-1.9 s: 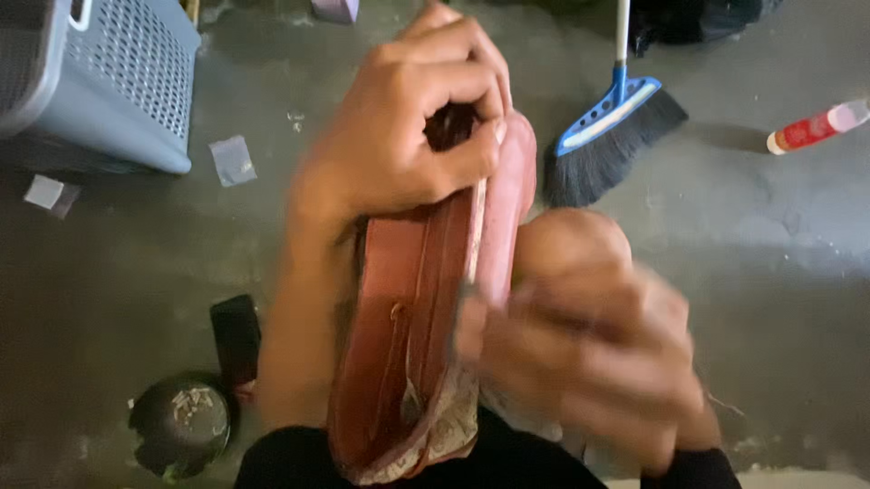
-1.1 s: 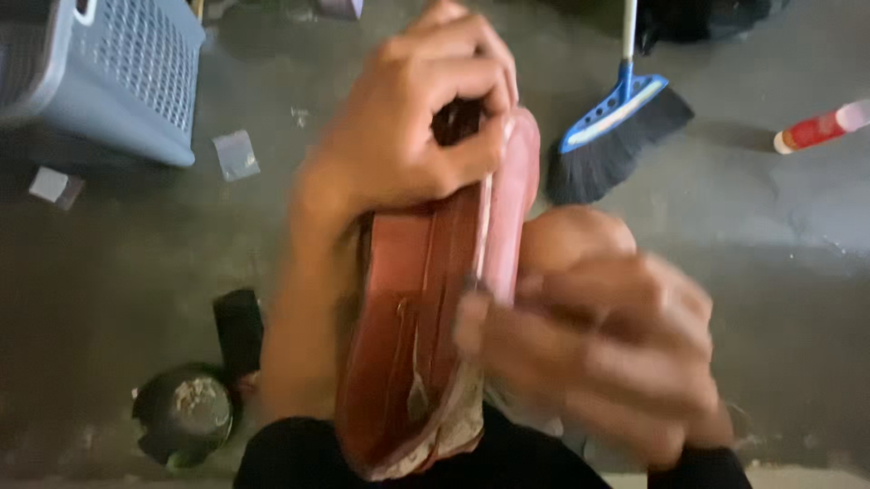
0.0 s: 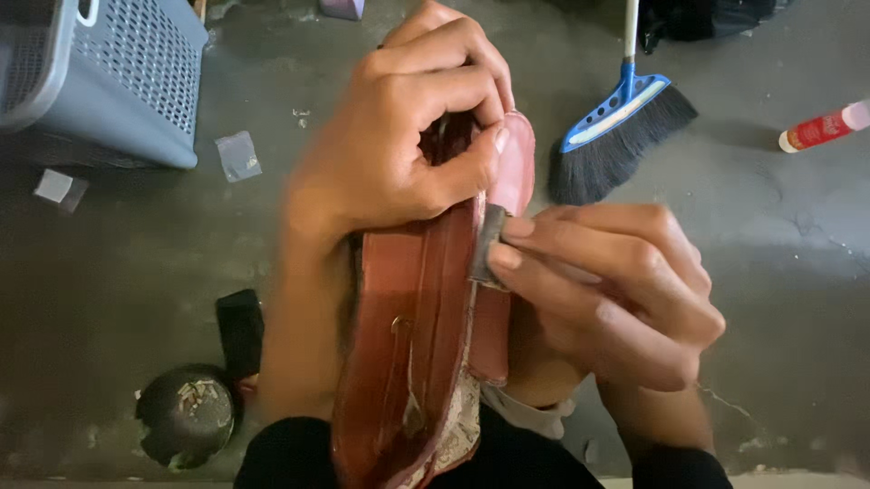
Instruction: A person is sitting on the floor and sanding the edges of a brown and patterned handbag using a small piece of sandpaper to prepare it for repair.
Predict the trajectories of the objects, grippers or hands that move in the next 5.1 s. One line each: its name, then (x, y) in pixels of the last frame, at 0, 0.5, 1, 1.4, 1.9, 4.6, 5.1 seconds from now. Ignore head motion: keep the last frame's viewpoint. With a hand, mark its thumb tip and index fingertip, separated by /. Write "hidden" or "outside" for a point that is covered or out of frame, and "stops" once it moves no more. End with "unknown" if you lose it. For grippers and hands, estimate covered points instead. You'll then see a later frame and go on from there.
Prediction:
small gray piece of sandpaper: (489, 246) (463, 246) (486, 212) (469, 201) (463, 233) (560, 159) (576, 166)
left hand: (505, 127)/(479, 144) (501, 122)/(477, 142) (499, 106)/(476, 133) (505, 94)/(487, 132) (499, 96)/(479, 129) (499, 90)/(477, 132) (463, 131)/(452, 175)
right hand: (543, 260)/(497, 256) (491, 264)/(457, 269) (538, 217)/(494, 222) (538, 187)/(475, 216) (479, 220)/(468, 256) (588, 160)/(555, 174) (604, 157)/(592, 156)

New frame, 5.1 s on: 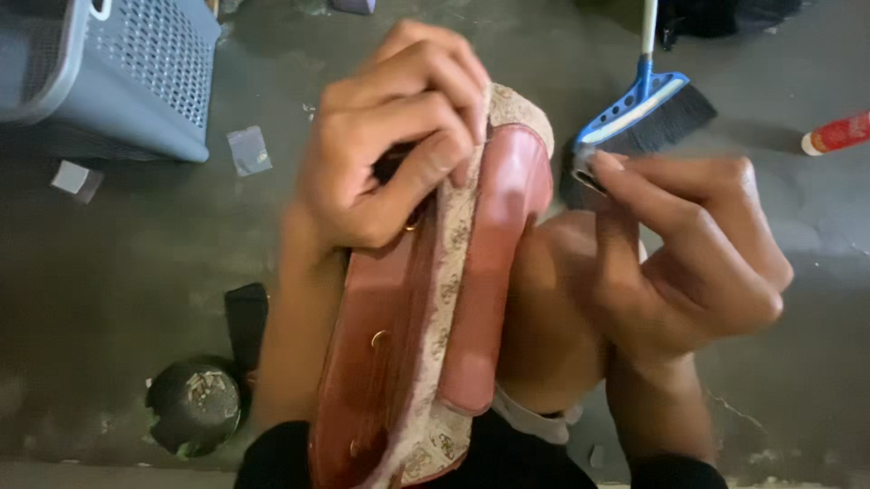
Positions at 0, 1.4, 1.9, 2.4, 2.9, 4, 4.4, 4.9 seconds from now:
brown and patterned handbag: (421, 302) (393, 299) (385, 307) (390, 309) (405, 300) (412, 306) stops
small gray piece of sandpaper: (587, 171) (522, 243) (418, 234) (408, 278) (438, 206) (437, 234) (439, 173) (433, 198)
left hand: (468, 136)/(457, 179) (414, 158)/(431, 190) (419, 152)/(439, 191) (418, 153)/(438, 188) (409, 86)/(459, 70) (442, 90)/(458, 134) stops
right hand: (618, 161)/(604, 161) (559, 266)/(544, 248) (478, 229)/(426, 252) (448, 308)/(421, 281) (493, 196)/(448, 220) (484, 200)/(444, 234) (480, 182)/(444, 200) (502, 194)/(450, 226)

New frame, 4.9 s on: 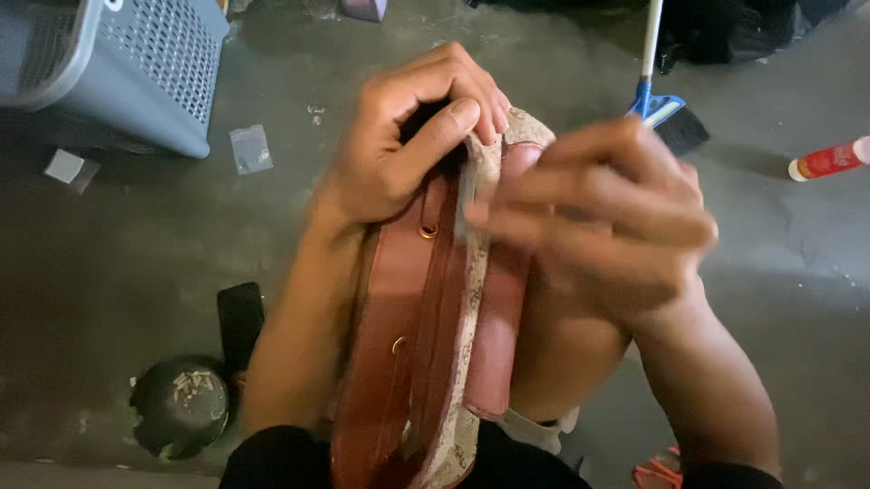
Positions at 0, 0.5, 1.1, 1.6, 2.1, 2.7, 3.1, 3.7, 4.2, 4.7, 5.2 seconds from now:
small gray piece of sandpaper: (466, 204) (463, 278) (466, 201) (463, 180) (464, 266) (460, 260) (452, 293) (453, 277) (452, 289) (450, 310) (443, 307)
left hand: (474, 101)/(485, 141) (473, 99)/(484, 142) (468, 101)/(481, 146) (467, 106)/(479, 149) (467, 103)/(478, 147) (468, 107)/(480, 150) (462, 102)/(473, 144) (462, 106)/(475, 148) (461, 107)/(474, 151) (461, 101)/(474, 144) (451, 104)/(470, 144)
right hand: (537, 203)/(477, 232) (477, 282)/(475, 269) (504, 220)/(467, 219) (514, 201)/(472, 213) (502, 255)/(474, 271) (490, 269)/(463, 290) (526, 294)/(483, 287) (492, 284)/(457, 300) (489, 303)/(459, 311) (463, 348)/(456, 341) (492, 345)/(469, 333)

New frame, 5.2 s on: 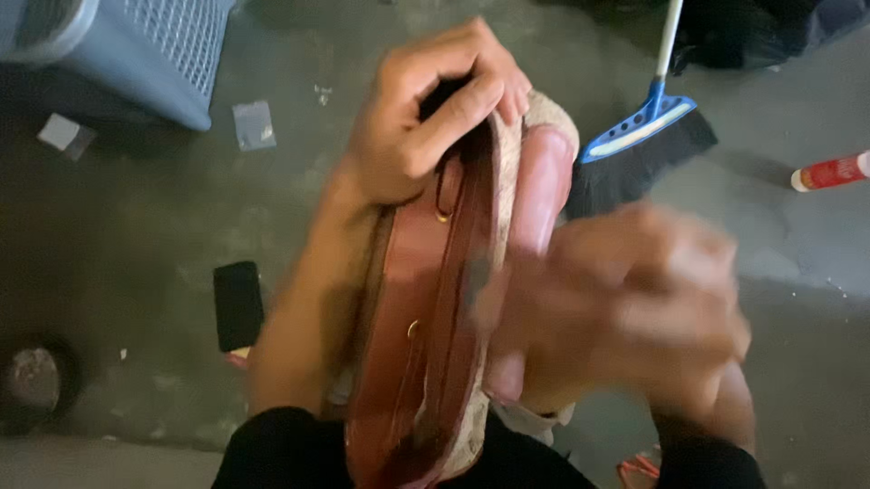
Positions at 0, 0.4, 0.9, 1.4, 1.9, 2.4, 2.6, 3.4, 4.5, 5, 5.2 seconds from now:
brown and patterned handbag: (451, 291) (453, 297) (454, 296) (448, 304) (445, 314) (446, 321) (447, 320) (439, 310) (453, 312) (462, 316) (469, 316)
small gray piece of sandpaper: (476, 291) (594, 150) (573, 205) (549, 265) (524, 331) (537, 316) (582, 302) (491, 243) (491, 231) (598, 273) (579, 263)
left hand: (497, 81)/(506, 126) (498, 90)/(507, 134) (501, 94)/(504, 139) (492, 103)/(502, 146) (483, 122)/(501, 158) (485, 150)/(497, 184) (484, 149)/(496, 186) (478, 134)/(494, 176) (483, 130)/(506, 176) (491, 147)/(502, 192) (511, 159)/(506, 200)
right hand: (525, 332)/(501, 318) (618, 136)/(607, 151) (589, 367)/(563, 309) (499, 388)/(502, 386) (570, 285)/(523, 323) (584, 253)/(544, 308) (614, 310)/(593, 295) (532, 239)/(499, 251) (527, 222)/(498, 247) (654, 297)/(619, 276) (602, 309)/(598, 274)

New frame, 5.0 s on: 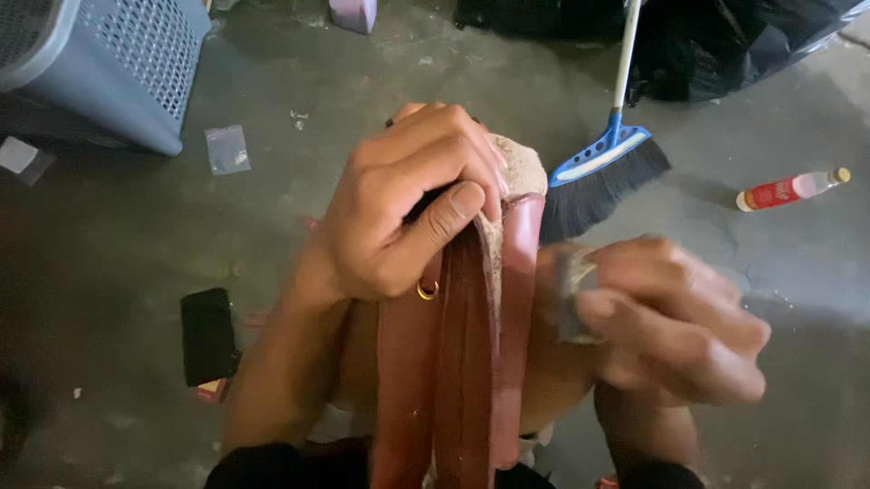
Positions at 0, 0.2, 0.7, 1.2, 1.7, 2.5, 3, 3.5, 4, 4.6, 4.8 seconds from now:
brown and patterned handbag: (453, 342) (461, 342) (524, 343) (540, 344) (531, 345) (502, 349) (499, 350) (499, 345) stops
small gray piece of sandpaper: (575, 295) (557, 286) (576, 334) (572, 336) (563, 337) (553, 333) (544, 333) (543, 327) (540, 336) (553, 327) (543, 320)
left hand: (477, 185)/(485, 223) (496, 196)/(490, 231) (531, 217)/(519, 262) (544, 234)/(528, 265) (539, 225)/(525, 259) (550, 312)/(527, 301) (549, 315)/(528, 293) (554, 314)/(524, 289) (552, 310)/(522, 289) (557, 315)/(525, 291) (548, 311)/(522, 285)
right hand: (626, 317)/(594, 297) (580, 329)/(575, 295) (589, 339)/(585, 303) (582, 327)/(583, 310) (576, 326)/(588, 318) (564, 322)/(571, 316) (547, 320)/(557, 311) (547, 312)/(555, 306) (548, 318)/(556, 309) (559, 310)/(567, 304) (547, 303)/(557, 303)

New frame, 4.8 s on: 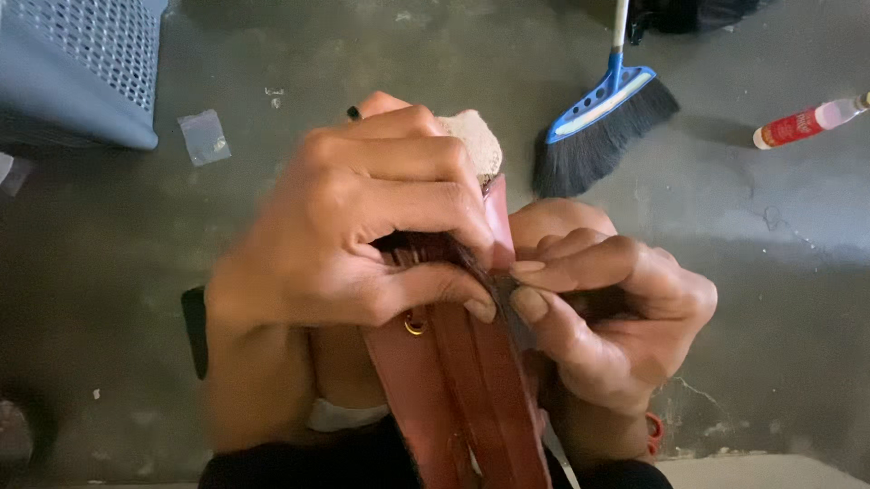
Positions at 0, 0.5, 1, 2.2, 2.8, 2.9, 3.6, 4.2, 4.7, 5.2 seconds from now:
brown and patterned handbag: (455, 348) (455, 353) (455, 354) (449, 353) (452, 349) (452, 346) (447, 345) (443, 308) (428, 302) (425, 303)
small gray piece of sandpaper: (515, 311) (514, 326) (514, 330) (513, 340) (549, 336) (537, 333) (502, 335) (500, 191) (476, 199) (473, 208)
left hand: (515, 305)/(486, 275) (514, 305)/(487, 281) (516, 304)/(474, 282) (512, 297)/(475, 283) (502, 299)/(473, 288) (497, 300)/(475, 283) (485, 302)/(469, 284) (475, 201)/(451, 167) (462, 192)/(441, 156) (459, 197)/(434, 157)
right hand: (518, 292)/(532, 289) (518, 305)/(528, 296) (517, 310)/(530, 300) (521, 318)/(531, 307) (564, 314)/(572, 302) (548, 310)/(559, 302) (507, 309)/(513, 301) (496, 151)/(503, 156) (470, 166)/(483, 167) (467, 171)/(477, 174)

